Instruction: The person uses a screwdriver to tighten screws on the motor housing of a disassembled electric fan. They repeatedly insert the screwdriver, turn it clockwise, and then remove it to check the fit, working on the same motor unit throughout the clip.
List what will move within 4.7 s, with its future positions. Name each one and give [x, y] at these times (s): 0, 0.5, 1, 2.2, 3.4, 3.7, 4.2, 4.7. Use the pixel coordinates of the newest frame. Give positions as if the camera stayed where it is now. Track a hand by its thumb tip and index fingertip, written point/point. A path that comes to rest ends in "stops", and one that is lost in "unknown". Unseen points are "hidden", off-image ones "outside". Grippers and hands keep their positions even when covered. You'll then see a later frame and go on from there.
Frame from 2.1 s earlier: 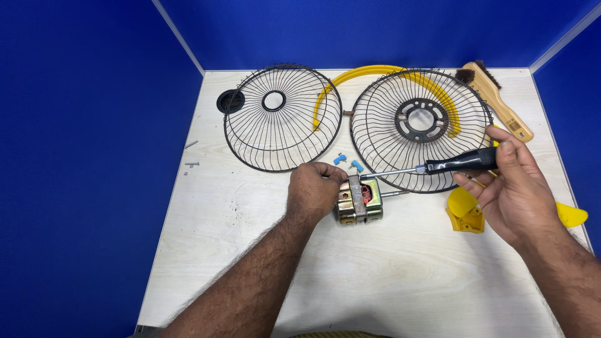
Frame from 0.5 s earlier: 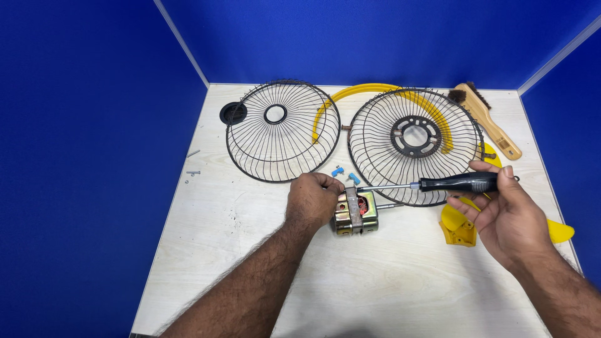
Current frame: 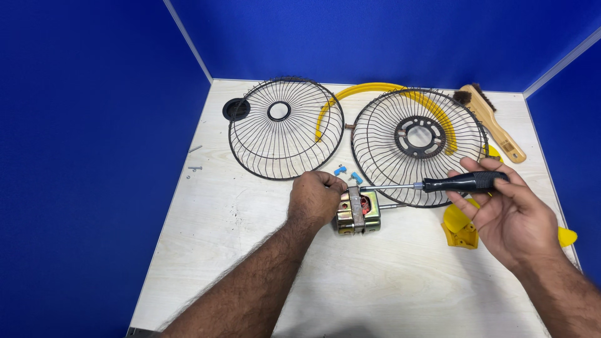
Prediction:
right hand: [504, 174]/[481, 161] [503, 173]/[484, 164] [493, 175]/[479, 164] [480, 184]/[482, 162] [497, 181]/[481, 164] [504, 176]/[476, 169] [494, 182]/[478, 166] [493, 185]/[481, 168]

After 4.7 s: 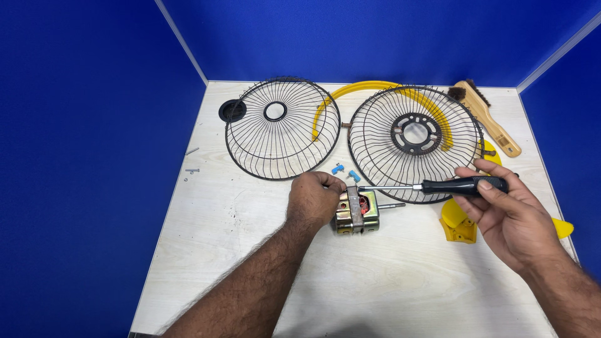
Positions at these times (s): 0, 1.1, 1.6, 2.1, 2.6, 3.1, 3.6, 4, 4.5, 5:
right hand: [489, 180]/[477, 164] [492, 177]/[476, 171] [488, 176]/[475, 163] [488, 179]/[481, 160] [486, 178]/[482, 161] [488, 171]/[477, 159] [478, 173]/[476, 165] [480, 184]/[483, 165] [493, 174]/[486, 157] [480, 163]/[474, 154]

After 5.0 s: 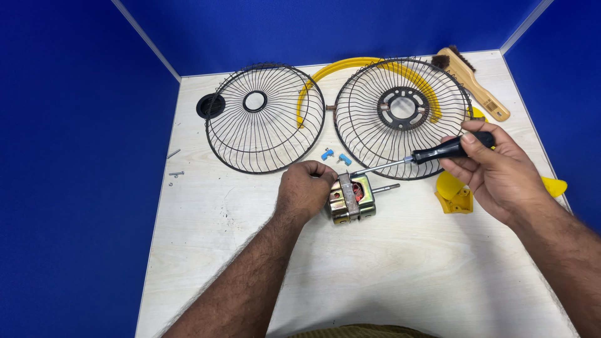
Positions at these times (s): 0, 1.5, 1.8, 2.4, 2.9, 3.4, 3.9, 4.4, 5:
black-handled screwdriver: [422, 156] [420, 153] [419, 154] [419, 153] [461, 139] [433, 180] [401, 177] [396, 178] [415, 199]
left hand: [332, 174]/[331, 181] [331, 173]/[331, 180] [331, 172]/[331, 180] [331, 172]/[331, 178] [356, 190]/[321, 180] [359, 196]/[323, 184] [360, 208]/[331, 182] [354, 217]/[334, 157] [346, 216]/[315, 170]
right hand: [468, 137]/[461, 127] [481, 130]/[460, 122] [476, 132]/[458, 126] [474, 130]/[455, 128] [520, 142]/[490, 150] [430, 214]/[418, 202] [373, 205]/[385, 201] [367, 212]/[380, 205] [397, 227]/[404, 224]

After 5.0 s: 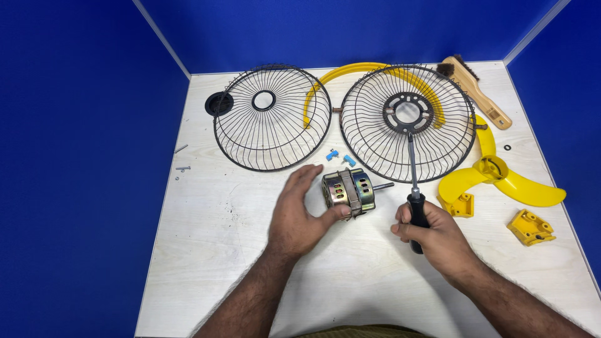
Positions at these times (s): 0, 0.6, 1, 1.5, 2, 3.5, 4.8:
black-handled screwdriver: [416, 200] [316, 239] [305, 235] [304, 235] [296, 233] [309, 229] [309, 229]
long silver bolt: [183, 167] hidden hidden hidden hidden [359, 170] hidden
left hand: [348, 213]/[319, 168] [180, 191]/[175, 179] [170, 179]/[169, 175] [174, 179]/[170, 173] [187, 178]/[180, 171] [335, 195]/[333, 178] [328, 194]/[331, 172]
right hand: [397, 228]/[404, 224] [321, 253]/[324, 241] [311, 248]/[316, 236] [309, 251]/[317, 236] [306, 251]/[312, 230] [372, 170]/[368, 162] [362, 181]/[354, 155]

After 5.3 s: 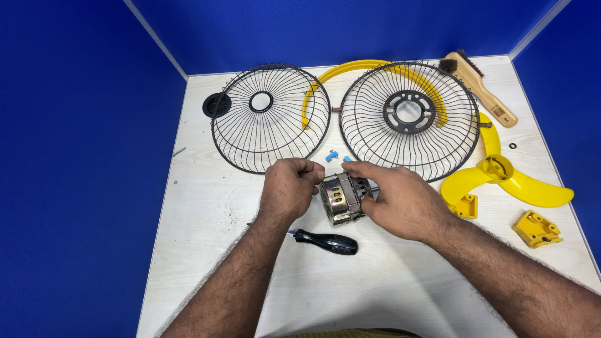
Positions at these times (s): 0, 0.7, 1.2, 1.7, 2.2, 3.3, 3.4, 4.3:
left hand: [320, 172]/[321, 177] [329, 179]/[328, 180] [333, 179]/[327, 183] [329, 183]/[327, 184] [330, 179]/[325, 180] [330, 179]/[325, 181] [329, 178]/[324, 179] [328, 191]/[327, 184]

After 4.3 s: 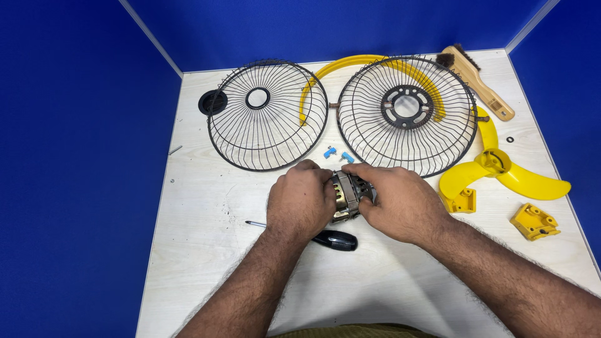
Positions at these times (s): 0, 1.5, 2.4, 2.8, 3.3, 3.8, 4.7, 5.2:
black-handled screwdriver: [316, 237] [311, 245] [425, 146] [420, 149] [418, 146] [416, 149] stops
left hand: [327, 188]/[325, 182] [326, 174]/[324, 178] [326, 173]/[325, 176] stops
right hand: [362, 205]/[349, 169] [354, 254]/[348, 232] [493, 123]/[472, 120] [482, 124]/[463, 122] [482, 121]/[462, 120] [478, 124]/[458, 125] [476, 128]/[460, 118] [477, 126]/[456, 116]

